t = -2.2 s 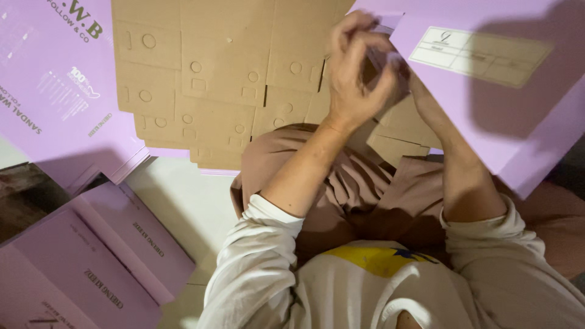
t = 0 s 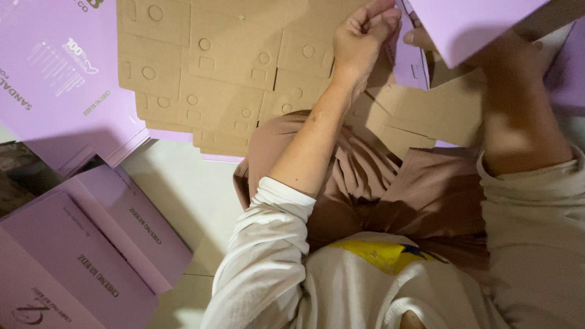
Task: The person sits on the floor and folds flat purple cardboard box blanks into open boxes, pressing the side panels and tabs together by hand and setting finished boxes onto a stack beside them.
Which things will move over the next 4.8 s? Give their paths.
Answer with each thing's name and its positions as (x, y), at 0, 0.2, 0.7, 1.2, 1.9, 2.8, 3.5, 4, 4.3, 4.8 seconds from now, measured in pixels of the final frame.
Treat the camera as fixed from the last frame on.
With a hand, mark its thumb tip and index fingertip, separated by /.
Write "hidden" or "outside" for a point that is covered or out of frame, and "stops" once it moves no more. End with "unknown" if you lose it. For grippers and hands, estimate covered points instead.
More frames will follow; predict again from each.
purple cardboard shoe box: (475, 32) (451, 36) (493, 29) (487, 58) (503, 187) (512, 239) (522, 208) (512, 68) (504, 49) (516, 45)
left hand: (389, 19)/outside (391, 9)/outside (439, 36)/outside (430, 39)/outside (384, 210)/(383, 139) (391, 279)/(390, 205) (438, 307)/(452, 218) (450, 35)/outside outside (427, 27)/outside
right hand: (417, 6)/(424, 3) (441, 13)/(450, 7) (481, 6)/outside (450, 31)/(460, 17) (379, 223)/(384, 204) (465, 230)/(470, 202) outside outside outside outside

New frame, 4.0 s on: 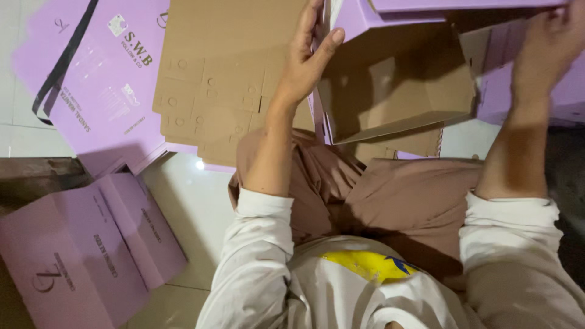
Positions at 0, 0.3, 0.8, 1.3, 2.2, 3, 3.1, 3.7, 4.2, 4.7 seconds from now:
purple cardboard shoe box: (402, 64) (393, 52) (391, 45) (392, 41) (383, 58) (390, 73) (392, 64) (404, 71) (394, 80) (391, 89)
left hand: (338, 35)/outside (329, 22)/outside (329, 35)/outside (341, 52)/(334, 1) (316, 28)/outside (307, 44)/(311, 24) (315, 31)/(311, 11) (348, 60)/(318, 3) (329, 37)/(310, 8) (321, 44)/(312, 13)
right hand: (541, 16)/outside (494, 20)/outside (491, 22)/(470, 17) (498, 35)/(459, 5) (496, 45)/(461, 33) (477, 34)/(459, 30) (472, 42)/(459, 40) (468, 58)/(463, 60) (445, 48)/(445, 66) (424, 57)/(425, 78)

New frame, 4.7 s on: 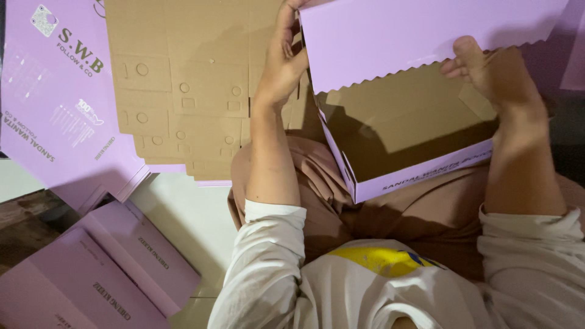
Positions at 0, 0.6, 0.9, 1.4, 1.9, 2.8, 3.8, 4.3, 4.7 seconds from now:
purple cardboard shoe box: (416, 91) (436, 95) (437, 92) (445, 83) (407, 62) (463, 77) (449, 95) stops
left hand: (322, 44)/outside (360, 63)/(338, 9) (357, 70)/(346, 20) (337, 37)/(341, 17) (325, 48)/outside (397, 79)/(395, 41) (377, 77)/(371, 91) (379, 77)/(377, 91) (382, 76)/(382, 86)
right hand: (459, 40)/(456, 62) (528, 39)/(503, 52) (526, 39)/(502, 49) (524, 46)/(505, 49) (511, 38)/(502, 36) (411, 67)/(408, 58) (395, 76)/(396, 85) (403, 70)/(395, 81) (410, 72)/(416, 71)

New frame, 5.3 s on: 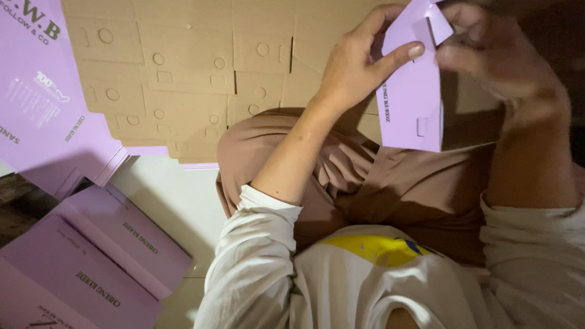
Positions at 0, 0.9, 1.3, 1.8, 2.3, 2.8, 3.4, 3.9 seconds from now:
purple cardboard shoe box: (457, 78) (460, 79) (468, 70) (466, 70) stops
left hand: (421, 50)/(406, 7) (420, 34)/(403, 17) (414, 58)/(388, 51) (395, 48)/(387, 47) (392, 46)/(384, 47) (396, 46)/(391, 48) (397, 36)/(388, 50) (394, 35)/(385, 51)
right hand: (435, 54)/(427, 32) (455, 48)/(441, 37) (422, 43)/(416, 45) (424, 40)/(415, 34) (419, 45)/(422, 42) (420, 37)/(415, 40) (418, 44)/(430, 55) (414, 41)/(417, 33)

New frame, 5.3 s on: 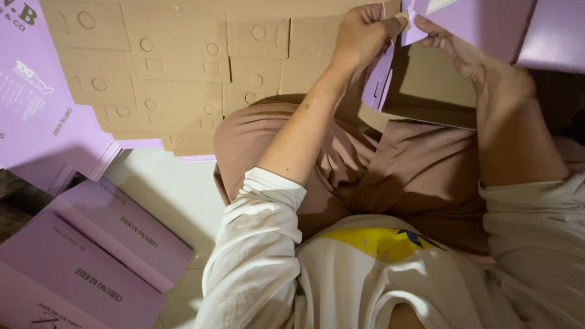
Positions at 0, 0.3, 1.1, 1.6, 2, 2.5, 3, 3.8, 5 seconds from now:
purple cardboard shoe box: (471, 55) (472, 56) (475, 59) (474, 62) (478, 63) (481, 64) (485, 62) (485, 66) (497, 53)
left hand: (403, 18)/(393, 32) (403, 22)/(398, 26) (405, 21)/(396, 37) (406, 30)/(400, 35) (404, 28)/(397, 37) (406, 31)/(413, 26) (405, 36)/(398, 47) (406, 37)/(410, 15) (411, 31)/(416, 24)
right hand: (419, 26)/(425, 19) (429, 32)/(429, 18) (432, 37)/(434, 22) (437, 44)/(438, 23) (444, 41)/(444, 19) (442, 38)/(444, 17) (450, 37)/(452, 15) (447, 41)/(449, 18) (436, 21)/outside

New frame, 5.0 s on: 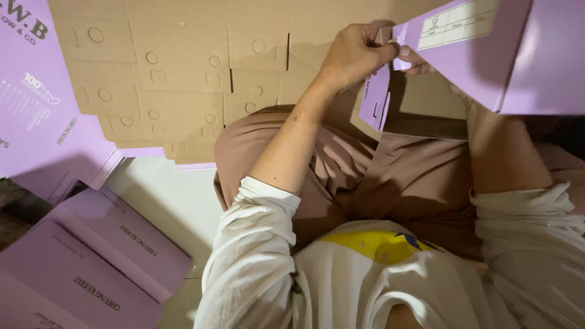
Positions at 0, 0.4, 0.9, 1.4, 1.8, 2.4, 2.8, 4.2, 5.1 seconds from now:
purple cardboard shoe box: (471, 69) (470, 68) (468, 71) (463, 71) (462, 72) (459, 72) (462, 69) (473, 63) (416, 19)
left hand: (393, 49)/(397, 43) (389, 50)/(393, 34) (388, 56)/(388, 55) (384, 50)/(381, 51) (393, 58)/(395, 21) (382, 62)/(376, 40) (386, 55)/(377, 36) (393, 55)/(385, 47) outside
right hand: (416, 40)/(424, 19) (412, 41)/(417, 22) (415, 42)/(422, 23) (398, 44)/(410, 25) (409, 34)/(420, 16) (402, 37)/(412, 20) (398, 44)/(409, 27) (389, 37)/(405, 27) (472, 11)/outside

